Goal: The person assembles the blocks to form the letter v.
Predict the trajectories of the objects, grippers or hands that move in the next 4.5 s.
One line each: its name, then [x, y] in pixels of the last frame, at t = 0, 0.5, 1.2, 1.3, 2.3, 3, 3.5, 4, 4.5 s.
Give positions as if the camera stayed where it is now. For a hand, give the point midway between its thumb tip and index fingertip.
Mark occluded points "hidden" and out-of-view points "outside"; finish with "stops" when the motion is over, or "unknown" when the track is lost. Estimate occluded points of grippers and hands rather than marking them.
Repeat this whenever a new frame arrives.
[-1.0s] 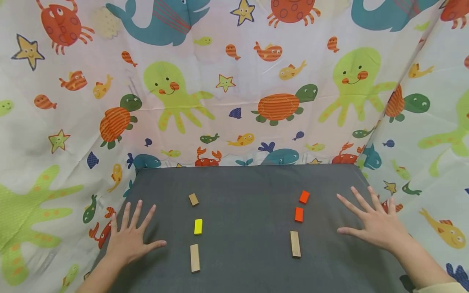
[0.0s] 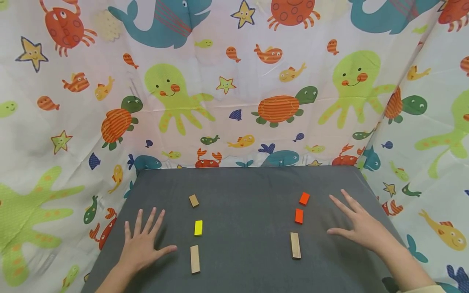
right hand: [328, 212] [323, 212] [318, 214] [317, 215] [308, 225] [300, 235] [295, 240] stops

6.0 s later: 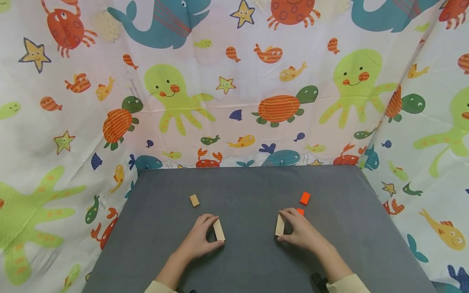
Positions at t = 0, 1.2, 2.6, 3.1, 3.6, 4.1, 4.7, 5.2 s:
long wooden block: [218, 230] [235, 213] [241, 210] stops
long wooden block: [280, 225] [265, 214] [254, 209] stops
left hand: [224, 227] [239, 211] [245, 207] [245, 208] [244, 206] [245, 211] [251, 222] [252, 224]
right hand: [279, 224] [264, 213] [254, 208] [254, 209] [253, 208] [253, 206] [257, 202] [267, 196]

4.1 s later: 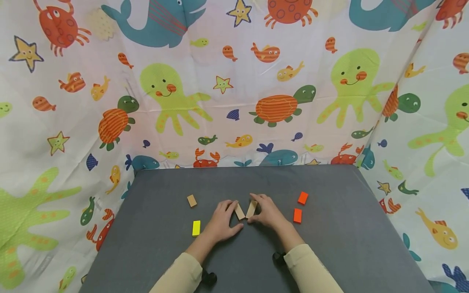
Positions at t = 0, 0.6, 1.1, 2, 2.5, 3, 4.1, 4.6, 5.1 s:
small orange block: [298, 216] [298, 216] [298, 216] [298, 216] [298, 213] [297, 214] [285, 203] [280, 201] [276, 198]
left hand: [243, 211] [249, 222] stops
right hand: [251, 206] [255, 202] [265, 195] [285, 202] [292, 208] [296, 215] [284, 203] [280, 201] [276, 198]

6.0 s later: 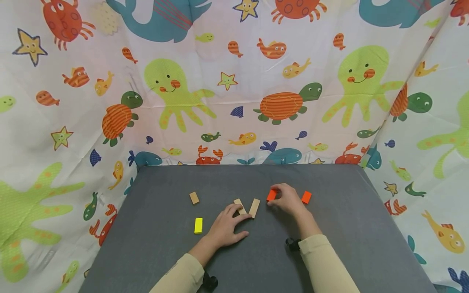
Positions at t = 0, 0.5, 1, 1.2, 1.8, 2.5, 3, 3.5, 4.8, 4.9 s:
small orange block: [272, 195] [267, 194] [262, 193] [261, 193] stops
right hand: [271, 195] [266, 193] [261, 192] [260, 192] [258, 192] [258, 192] [259, 191] [261, 187] [281, 179] [282, 179]

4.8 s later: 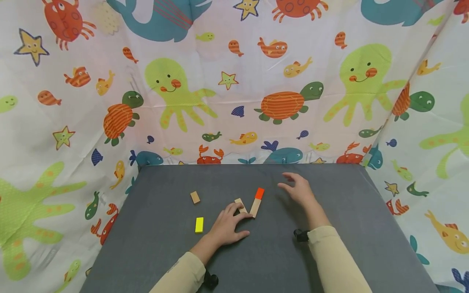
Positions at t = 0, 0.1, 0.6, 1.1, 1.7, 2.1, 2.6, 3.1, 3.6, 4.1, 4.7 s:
small orange block: [307, 197] [307, 197] [307, 197] [307, 197] [307, 197] [307, 196] [306, 196] [302, 192] [298, 189] [292, 188] [284, 187]
right hand: [282, 179] [284, 179] [292, 181] [299, 185] [305, 192] [306, 196] [306, 195] [302, 191] [297, 188] [291, 187] [283, 186]

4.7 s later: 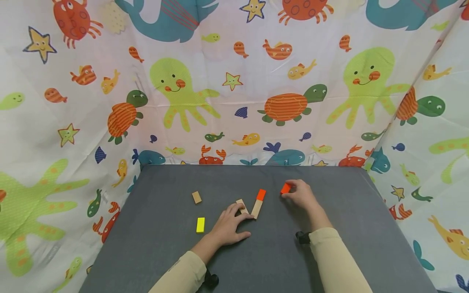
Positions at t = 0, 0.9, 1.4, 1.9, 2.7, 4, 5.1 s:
small orange block: [286, 189] [278, 186] [274, 185] [271, 184] [266, 183] stops
right hand: [285, 188] [278, 186] [274, 184] [270, 183] [266, 181] stops

